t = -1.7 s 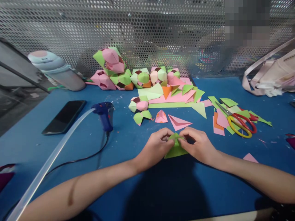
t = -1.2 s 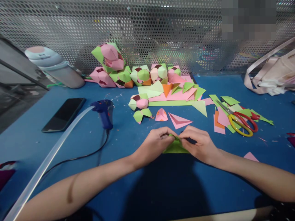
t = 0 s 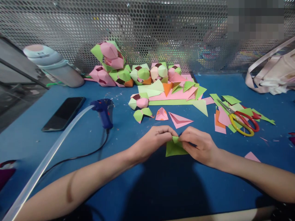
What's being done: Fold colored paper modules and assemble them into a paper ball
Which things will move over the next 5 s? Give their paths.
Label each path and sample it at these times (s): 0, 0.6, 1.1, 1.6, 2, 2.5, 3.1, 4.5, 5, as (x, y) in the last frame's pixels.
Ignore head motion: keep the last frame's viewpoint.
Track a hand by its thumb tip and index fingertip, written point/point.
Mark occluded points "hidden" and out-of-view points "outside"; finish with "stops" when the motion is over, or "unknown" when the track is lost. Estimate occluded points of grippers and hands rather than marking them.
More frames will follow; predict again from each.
green folded paper module: (175, 147) (175, 145) (176, 145) (177, 141) (177, 143) (177, 147) (177, 146) (179, 142) (179, 143)
left hand: (174, 138)/(178, 140) (177, 140)/(176, 140) (175, 140)/(177, 140) (173, 135)/(178, 138) (172, 136)/(178, 139) (176, 140)/(180, 142) (175, 137)/(177, 140) (176, 137)/(171, 136) (177, 136)/(172, 137)
right hand: (184, 142)/(178, 144) (182, 141)/(178, 141) (182, 138)/(180, 141) (184, 135)/(183, 138) (184, 136)/(182, 139) (182, 139)/(178, 140) (183, 136)/(179, 138) (183, 134)/(184, 137) (184, 137)/(181, 139)

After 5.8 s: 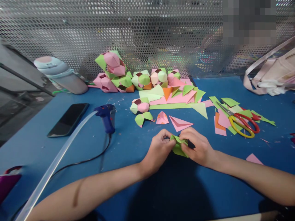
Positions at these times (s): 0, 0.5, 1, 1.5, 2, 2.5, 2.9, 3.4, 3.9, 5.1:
green folded paper module: (179, 146) (179, 143) (179, 146) (181, 148) (183, 146) (182, 146) (182, 145) (183, 147) (179, 138) (179, 142)
left hand: (177, 140)/(173, 140) (175, 138)/(171, 140) (175, 139)/(172, 140) (179, 140)/(176, 141) (180, 139)/(177, 142) (178, 137)/(178, 139) (177, 137)/(178, 141) (177, 137)/(178, 139) (175, 133)/(173, 134) (180, 143)/(175, 140)
right hand: (183, 142)/(180, 142) (182, 139)/(183, 136) (183, 140)/(181, 142) (182, 139)/(180, 140) (183, 138)/(181, 139) (183, 138)/(182, 139) (183, 138)/(182, 142) (180, 140)/(178, 141) (184, 135)/(182, 135) (182, 139)/(182, 137)

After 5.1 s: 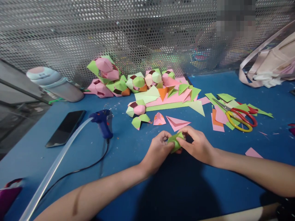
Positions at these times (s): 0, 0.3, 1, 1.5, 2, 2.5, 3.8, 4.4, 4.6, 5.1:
green folded paper module: (176, 142) (176, 143) (175, 144) (176, 144) (176, 144) (177, 142) (179, 146) (177, 143) (174, 136) (173, 140)
pink folded paper triangle: (177, 123) (177, 123) (177, 123) (177, 123) (177, 123) (177, 123) (177, 123) (178, 122) (178, 117) (179, 119)
left hand: (177, 143)/(173, 140) (178, 143)/(175, 141) (177, 141)/(176, 140) (177, 140)/(178, 140) (175, 138)/(179, 139) (174, 137)/(176, 135) (178, 141)/(178, 144) (175, 137)/(175, 141) (171, 132)/(172, 137) (172, 133)/(177, 133)
right hand: (179, 139)/(179, 136) (182, 138)/(178, 140) (179, 138)/(176, 139) (180, 137)/(178, 139) (180, 138)/(178, 140) (180, 137)/(178, 140) (182, 138)/(180, 142) (188, 119)/(186, 120) (190, 118)/(185, 114) (178, 134)/(176, 136)

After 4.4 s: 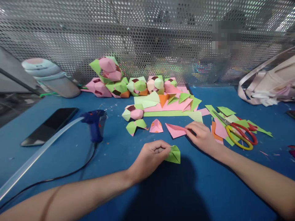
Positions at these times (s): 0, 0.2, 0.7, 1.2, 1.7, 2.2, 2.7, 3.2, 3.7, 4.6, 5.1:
green folded paper module: (173, 155) (170, 147) (170, 152) (171, 156) (172, 159) (174, 155) (173, 150) (175, 148) (173, 153) (171, 155) (169, 155)
left hand: (172, 147)/(172, 152) (168, 142)/(168, 147) (170, 143)/(175, 143) (174, 147)/(174, 150) (174, 149)/(173, 152) (176, 150)/(177, 149) (175, 148)/(177, 144) (170, 146)/(175, 142) (170, 147)/(172, 146) stops
right hand: (188, 128)/(185, 129) (190, 128)/(185, 123) (175, 144)/(173, 147) (176, 146)/(174, 147) (175, 148)/(174, 149) (178, 143)/(176, 145) (176, 144)/(176, 147) (178, 142)/(179, 146) (176, 147)/(176, 149) (174, 148)/(174, 151) (173, 148)/(173, 149)

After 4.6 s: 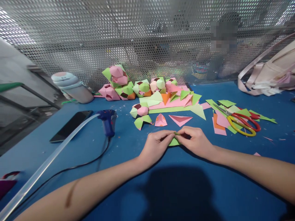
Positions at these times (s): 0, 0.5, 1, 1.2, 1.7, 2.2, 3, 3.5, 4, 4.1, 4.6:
green folded paper module: (174, 141) (173, 141) (166, 133) (160, 129) stops
pink folded paper triangle: (180, 120) (180, 120) (179, 120) (180, 118) (185, 125) (187, 132) (187, 136) (189, 134) (185, 134) (184, 135) (188, 139)
left hand: (174, 135)/(178, 135) (173, 134)/(176, 135) (165, 127)/(168, 126) (161, 122)/(163, 115) (172, 134)/(171, 143) (185, 165)/(184, 171) (177, 160)/(175, 159) (183, 157)/(186, 158) (183, 133)/(178, 126) (183, 137)/(180, 127) (178, 139)/(182, 134)
right hand: (177, 136)/(177, 139) (177, 136)/(177, 137) (186, 120)/(182, 115) (189, 116)/(187, 117) (196, 127)/(196, 131) (197, 135)/(197, 139) (197, 135)/(199, 142) (199, 134)/(201, 141) (195, 139)/(198, 141) (193, 140)/(195, 140) (194, 135)/(193, 136)

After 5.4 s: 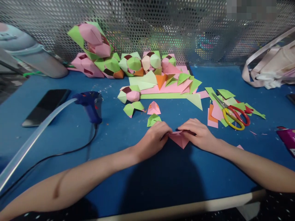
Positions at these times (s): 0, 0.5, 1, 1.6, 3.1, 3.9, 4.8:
left hand: (167, 132)/(173, 135) (167, 133)/(172, 136) (168, 132)/(173, 133) (166, 131)/(171, 135) (165, 133)/(170, 135) (166, 132)/(170, 136) (170, 145)/(180, 142)
right hand: (185, 131)/(179, 131) (188, 137)/(180, 136) (187, 135)/(181, 134) (186, 142)/(180, 141) (187, 147)/(186, 146) (188, 148)/(189, 150) (192, 155)/(186, 151)

